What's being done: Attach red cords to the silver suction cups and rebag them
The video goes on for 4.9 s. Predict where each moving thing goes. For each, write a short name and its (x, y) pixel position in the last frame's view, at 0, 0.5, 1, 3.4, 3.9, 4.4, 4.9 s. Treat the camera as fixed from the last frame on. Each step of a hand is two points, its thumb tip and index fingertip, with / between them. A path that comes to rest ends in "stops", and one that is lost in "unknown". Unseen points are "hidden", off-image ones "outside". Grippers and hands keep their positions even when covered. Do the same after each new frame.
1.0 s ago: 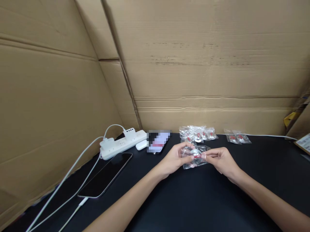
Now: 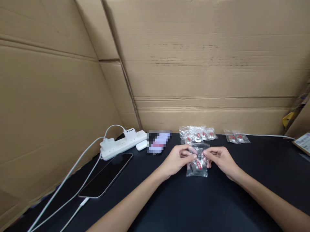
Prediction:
clear bag of silver suction cups: (197, 162) (201, 167) (209, 179) hidden (235, 219) (224, 200) (218, 192)
left hand: (199, 156)/(197, 156) (197, 154)/(198, 149) (199, 156)/(201, 153) unknown
right hand: (204, 152)/(202, 157) (207, 153)/(204, 147) (214, 159)/(209, 157) unknown

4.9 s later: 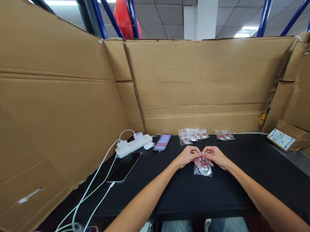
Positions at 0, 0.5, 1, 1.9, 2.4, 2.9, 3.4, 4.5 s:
clear bag of silver suction cups: (203, 166) (193, 156) (197, 155) (200, 145) (232, 129) (228, 133) stops
left hand: (204, 155)/(202, 158) (194, 151)/(192, 154) (194, 154)/(191, 161) (192, 144)/(195, 145) (191, 144)/(194, 150) (192, 146)/(194, 150) (187, 144)/(187, 147) (193, 146)/(194, 143)
right hand: (201, 155)/(203, 157) (198, 154)/(199, 156) (197, 154)/(199, 158) (202, 147)/(202, 149) (235, 128)/(237, 131) (234, 131)/(236, 134) (209, 139)/(207, 136) (195, 152)/(191, 142)

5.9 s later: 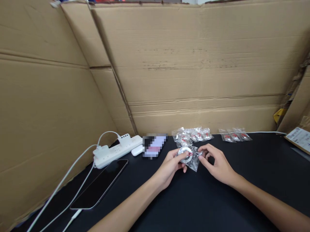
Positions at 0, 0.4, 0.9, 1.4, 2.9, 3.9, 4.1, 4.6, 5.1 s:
small clear plastic bag: (189, 158) (189, 156) (193, 150) (196, 155) (180, 152) stops
silver suction cup: hidden hidden hidden hidden (192, 157) (194, 162) (192, 162) (192, 162) (194, 164)
silver suction cup: hidden hidden hidden hidden (203, 157) (209, 155) (208, 157) (207, 155) (203, 163)
short red cord: hidden hidden hidden hidden (190, 154) (195, 160) (204, 147) (209, 147) (207, 161)
left hand: (191, 152)/(191, 157) (185, 147)/(185, 155) (187, 147)/(189, 152) (195, 157)/(197, 156) (198, 163)/(199, 150) (200, 160)/(202, 162) (194, 159)/(196, 159) (193, 162)/(195, 154) (194, 164)/(194, 157)
right hand: (201, 156)/(199, 154) (201, 157)/(202, 159) (200, 154)/(200, 156) (198, 158)/(197, 158) (202, 151)/(204, 155) (199, 160)/(198, 163) (206, 148)/(208, 149) (210, 156)/(208, 160) (204, 163)/(205, 165)

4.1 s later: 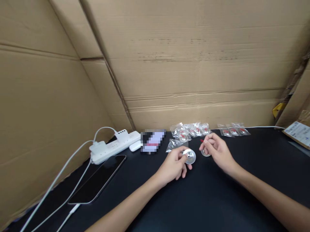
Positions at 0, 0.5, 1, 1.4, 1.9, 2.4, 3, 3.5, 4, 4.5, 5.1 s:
silver suction cup: (189, 156) (191, 157) (193, 159) (193, 158) (194, 158) (195, 157) (190, 158) (190, 151) (194, 150) (194, 151) (194, 154)
silver suction cup: (206, 151) (205, 149) (201, 157) stops
short red cord: (202, 141) (207, 141) (204, 155) (206, 152) (207, 148) (208, 146) (208, 146) (200, 150) (202, 150) (201, 153) (198, 154)
left hand: (192, 153)/(193, 154) (191, 156)/(193, 148) (192, 158)/(192, 152) (203, 174)/(208, 156) (203, 174)/(209, 161) (196, 162)/(201, 155) (190, 157)/(193, 153) (193, 149)/(195, 152) (197, 153)/(198, 149) (198, 154)/(198, 153) (198, 157)/(196, 159)
right hand: (204, 142)/(206, 144) (208, 150)/(206, 154) (202, 157)/(203, 160) (205, 155)/(205, 158) (205, 143)/(208, 149) (212, 145)/(212, 148) (210, 144)/(210, 147) (198, 152)/(196, 150) (200, 151)/(196, 153) (200, 152)/(198, 156) (199, 156)/(196, 161)

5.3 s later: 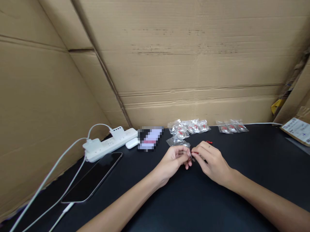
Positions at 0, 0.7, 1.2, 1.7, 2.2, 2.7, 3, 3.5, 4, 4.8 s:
silver suction cup: (189, 153) (191, 157) (194, 153) (187, 158) (184, 157) stops
silver suction cup: (201, 155) (201, 155) (201, 155) (201, 155) (201, 155) (197, 159) (188, 149) (189, 148) (193, 149) (190, 150)
short red cord: (195, 153) (192, 155) (194, 153) (187, 157) (185, 156) hidden hidden hidden hidden hidden
short red cord: (210, 143) (210, 143) (208, 143) (207, 142) (206, 142) (194, 152) (199, 142) (194, 149) (198, 149) (191, 151)
left hand: (195, 156)/(192, 159) (191, 156)/(192, 157) (186, 145)/(188, 152) (189, 153)/(186, 161) (185, 151)/(185, 151) (196, 162)/(194, 160) (187, 149)/(184, 152) (194, 152)/(186, 155) (195, 152)/(192, 151) (192, 150)/(184, 150)
right hand: (196, 154)/(192, 159) (191, 163)/(185, 151) (192, 161)/(189, 145) (206, 141)/(202, 138) (208, 142)/(208, 145) (198, 153)/(196, 155) (201, 145)/(198, 145) (196, 150)/(191, 150) (198, 150)/(194, 152) (191, 157)/(190, 144)

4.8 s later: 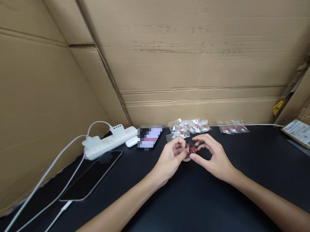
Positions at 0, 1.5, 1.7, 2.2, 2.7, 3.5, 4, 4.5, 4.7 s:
silver suction cup: (186, 158) (189, 146) (187, 146) (186, 145) (189, 146) (185, 159) (186, 158) stops
silver suction cup: (192, 150) (191, 143) (189, 147) (189, 145) (191, 146) (195, 155) (194, 154) (193, 155) (191, 153)
short red cord: hidden hidden hidden (184, 146) (184, 147) (187, 155) (190, 153) (191, 155) (189, 154)
short red cord: (193, 150) (195, 139) (194, 140) (193, 145) (194, 148) hidden hidden hidden hidden
left hand: (194, 149)/(185, 149) (190, 143)/(195, 142) (190, 144)/(193, 141) (191, 148)/(191, 138) (196, 156)/(192, 142) (193, 162)/(197, 154) (195, 161)/(197, 150) (195, 161)/(197, 150) (194, 159)/(195, 149)
right hand: (193, 156)/(192, 143) (195, 148)/(192, 142) (194, 150)/(191, 144) (195, 145)/(196, 140) (196, 146)/(196, 148) (186, 160)/(197, 158) (190, 152)/(196, 155) (193, 155)/(195, 156) (192, 156)/(192, 156)

